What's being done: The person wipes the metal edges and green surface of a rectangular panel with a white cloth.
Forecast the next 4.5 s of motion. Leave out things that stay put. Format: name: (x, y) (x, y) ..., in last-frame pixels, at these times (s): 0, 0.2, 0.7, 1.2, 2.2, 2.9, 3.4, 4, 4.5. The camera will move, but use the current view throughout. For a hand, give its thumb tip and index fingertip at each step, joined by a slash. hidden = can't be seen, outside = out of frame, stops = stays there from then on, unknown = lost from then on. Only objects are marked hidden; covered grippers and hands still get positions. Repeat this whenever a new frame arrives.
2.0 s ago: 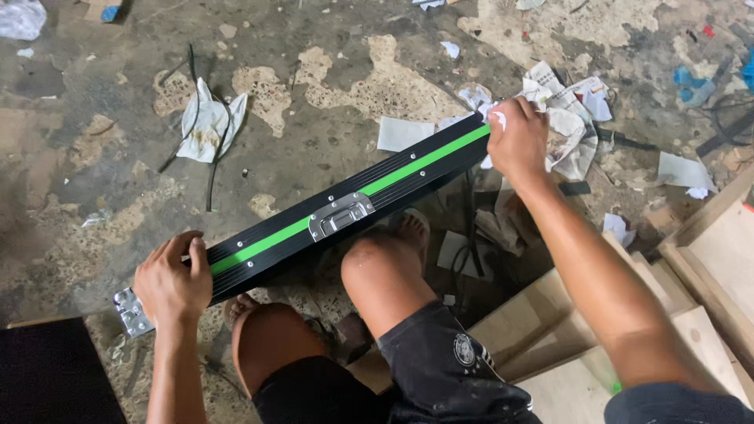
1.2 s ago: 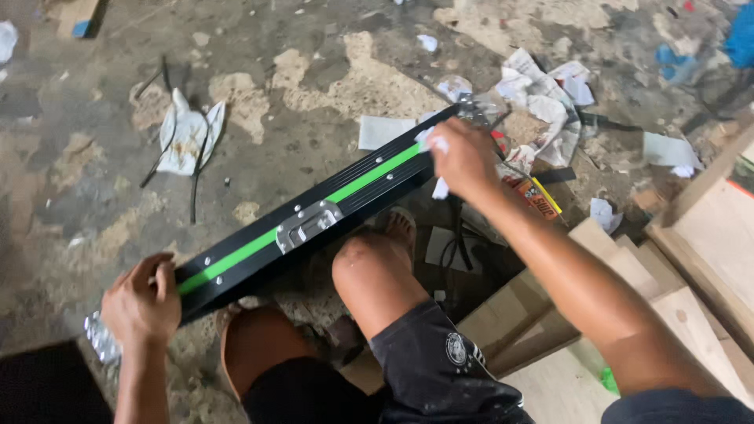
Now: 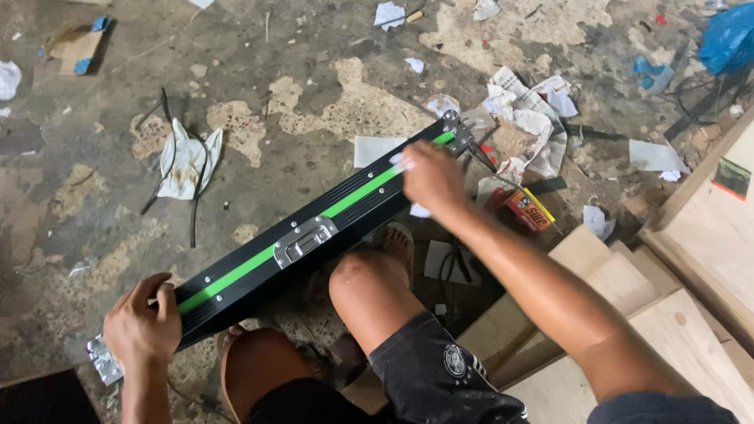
green case panel with black metal edges: (289, 250) (288, 250) (288, 251) (289, 249) (305, 234) (313, 229) (314, 229) (305, 230) (299, 234)
small white cloth: (403, 164) (439, 132) (429, 142) (414, 156) (499, 170) (488, 219) (480, 236) (383, 163) (356, 194)
left hand: (161, 288)/(169, 277) (160, 289)/(175, 275) (161, 290)/(174, 276) (163, 285)/(171, 273) (372, 221)/(367, 183) (441, 171)/(438, 147) (454, 166)/(445, 140) (379, 209)/(353, 144) (370, 208)/(357, 146)
right hand: (414, 167)/(407, 166) (447, 133)/(444, 136) (445, 152)/(438, 147) (425, 156)/(418, 157) (513, 154)/(511, 152) (494, 209)/(491, 205) (488, 224)/(483, 222) (389, 175)/(384, 176) (361, 198)/(352, 195)

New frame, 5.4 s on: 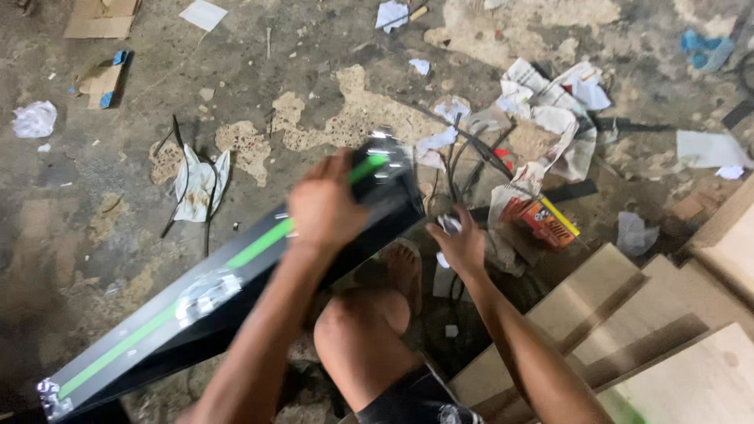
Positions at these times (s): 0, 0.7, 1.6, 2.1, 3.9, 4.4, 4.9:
green case panel with black metal edges: (236, 280) (164, 323) outside (284, 382) outside (301, 403) (335, 362)
small white cloth: (449, 227) (205, 261) (365, 257) hidden hidden (140, 247) (253, 226)
left hand: (369, 206)/(350, 150) outside outside outside outside unknown
right hand: (426, 222)/(454, 207) (209, 296)/(203, 283) (333, 243)/(348, 238) (341, 319)/(315, 277) unknown

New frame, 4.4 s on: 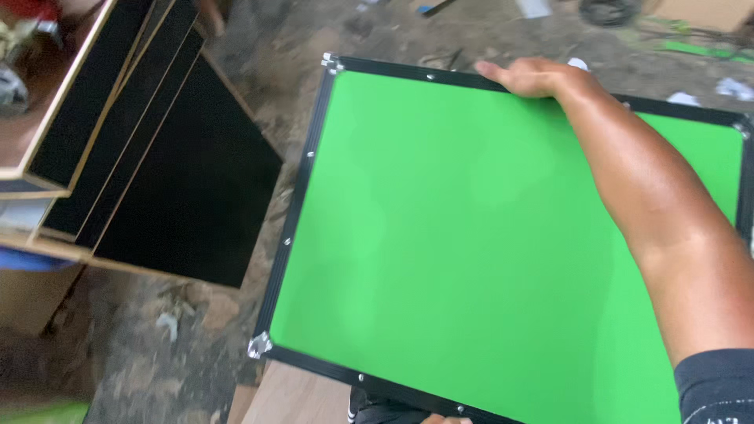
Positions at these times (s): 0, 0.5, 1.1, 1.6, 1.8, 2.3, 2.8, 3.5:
green case panel with black metal edges: (507, 241) (476, 265) (476, 250) (469, 250) (475, 254) (471, 248) (488, 247) (486, 247)
small white cloth: (577, 65) (533, 134) (360, 257) (416, 152) (355, 141) (508, 121) (520, 112) (416, 113)
right hand: (475, 65)/(506, 79) (459, 126)/(487, 136) (379, 279)/(363, 274) (429, 159)/(423, 138) (363, 140)/(356, 128) (497, 126)/(516, 120) (511, 112)/(522, 133) (394, 122)/(417, 121)

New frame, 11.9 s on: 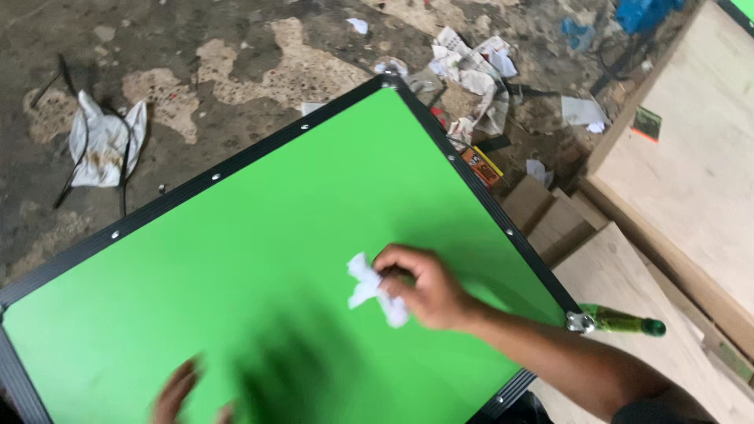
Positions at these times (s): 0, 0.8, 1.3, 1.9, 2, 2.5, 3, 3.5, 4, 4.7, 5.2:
green case panel with black metal edges: (295, 283) (312, 276) (300, 277) (296, 280) (296, 278) (292, 277) (295, 279) (305, 271) (303, 268) (299, 261) (299, 270)
small white cloth: (377, 289) (470, 207) (471, 234) (500, 295) (502, 293) (497, 288) (501, 262) (505, 251) (507, 253) (508, 223) (437, 138)
left hand: (267, 384)/(226, 342) (469, 282)/(458, 249) (459, 285)/(459, 254) (492, 275)/(484, 241) (494, 283)/(483, 248) (487, 269)/(474, 238) (485, 264)/(479, 238) (490, 275)/(483, 253) (474, 285)/(467, 250) (468, 280)/(463, 249) (468, 283)/(464, 252)
right hand: (388, 273)/(384, 265) (475, 211)/(485, 206) (484, 238)/(473, 235) (516, 298)/(500, 288) (516, 296)/(501, 287) (509, 291)/(496, 284) (503, 271)/(498, 260) (507, 254)/(505, 246) (510, 251)/(508, 243) (508, 229)/(511, 226) (438, 143)/(439, 136)

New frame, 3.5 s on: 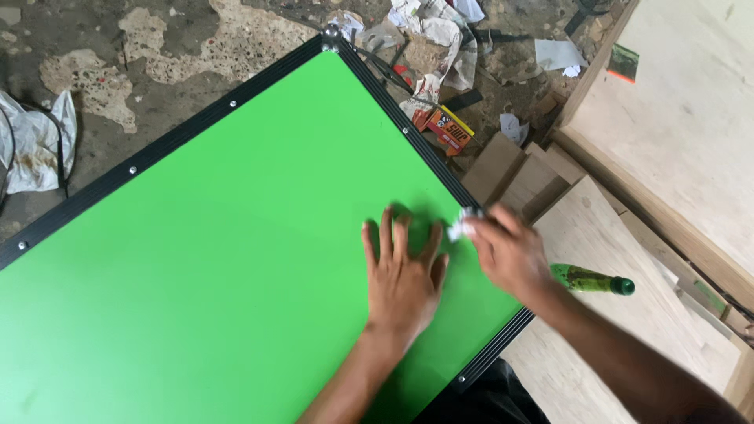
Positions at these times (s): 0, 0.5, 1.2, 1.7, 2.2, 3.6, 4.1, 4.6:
green case panel with black metal edges: (247, 269) (243, 267) (238, 259) (239, 268) (231, 273) (209, 291) (207, 296) (196, 306)
small white cloth: (464, 224) (466, 226) (468, 192) (383, 103) (390, 125) (408, 142) (376, 136) (366, 129)
left hand: (446, 255)/(439, 230) (430, 267)/(419, 230) (421, 263)/(414, 230) (422, 266)/(415, 233) (425, 274)/(418, 239) (427, 273)/(425, 241) (421, 269)/(418, 237) (407, 268)/(404, 236)
right hand: (466, 227)/(464, 219) (469, 224)/(468, 215) (468, 198)/(471, 195) (385, 108)/(385, 100) (391, 131)/(392, 124) (407, 145)/(420, 152) (377, 137)/(391, 141) (368, 134)/(378, 138)

